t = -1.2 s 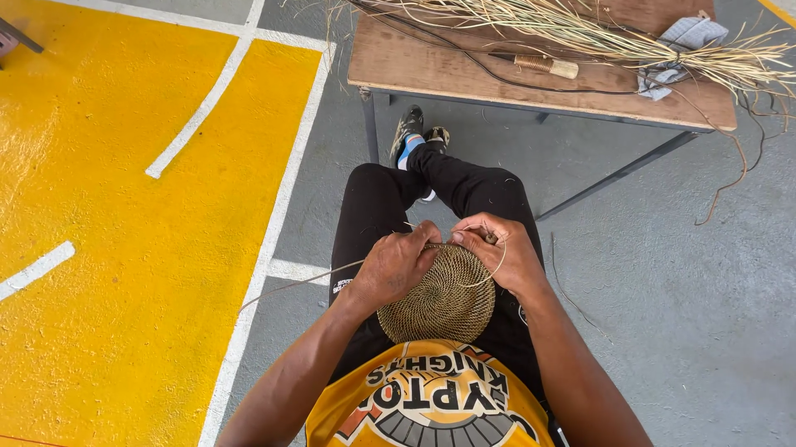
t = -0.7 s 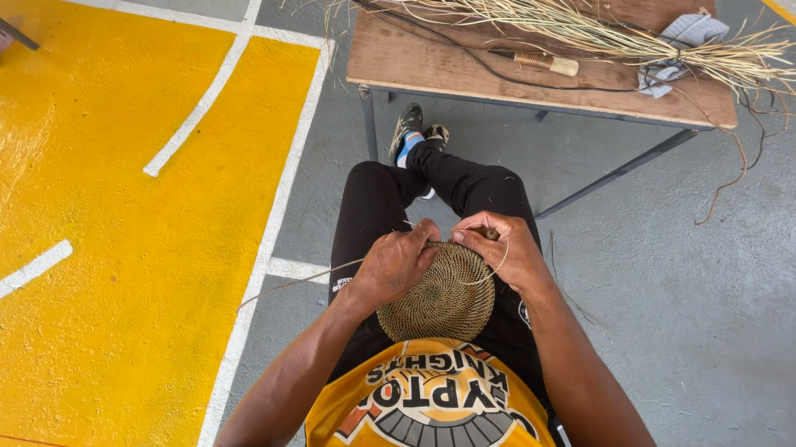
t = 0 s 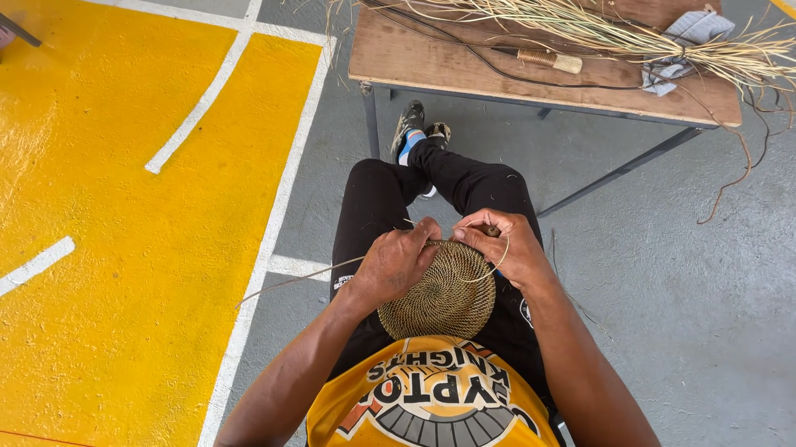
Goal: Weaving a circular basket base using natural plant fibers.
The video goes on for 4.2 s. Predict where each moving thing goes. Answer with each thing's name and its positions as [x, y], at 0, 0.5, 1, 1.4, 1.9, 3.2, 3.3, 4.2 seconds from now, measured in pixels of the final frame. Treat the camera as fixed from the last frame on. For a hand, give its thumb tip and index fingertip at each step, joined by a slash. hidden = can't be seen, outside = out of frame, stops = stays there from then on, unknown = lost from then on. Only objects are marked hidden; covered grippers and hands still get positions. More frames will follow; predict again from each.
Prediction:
thin pale weaving fiber strand: [502, 260] [501, 260] [504, 252] [501, 247] [491, 247] [452, 222] [428, 269] [428, 278]
left hand: [436, 249]/[431, 240] [438, 248]/[431, 240] [440, 249]/[434, 239] [441, 248]/[433, 239] [439, 246]/[430, 239] [431, 237]/[424, 232] [429, 237]/[421, 235] [424, 229]/[413, 226]
right hand: [458, 236]/[457, 230] [454, 239]/[454, 234] [457, 234]/[454, 236] [455, 237]/[455, 240] [458, 236]/[459, 228] [439, 283]/[437, 283] [422, 321]/[424, 325] [411, 340]/[399, 324]

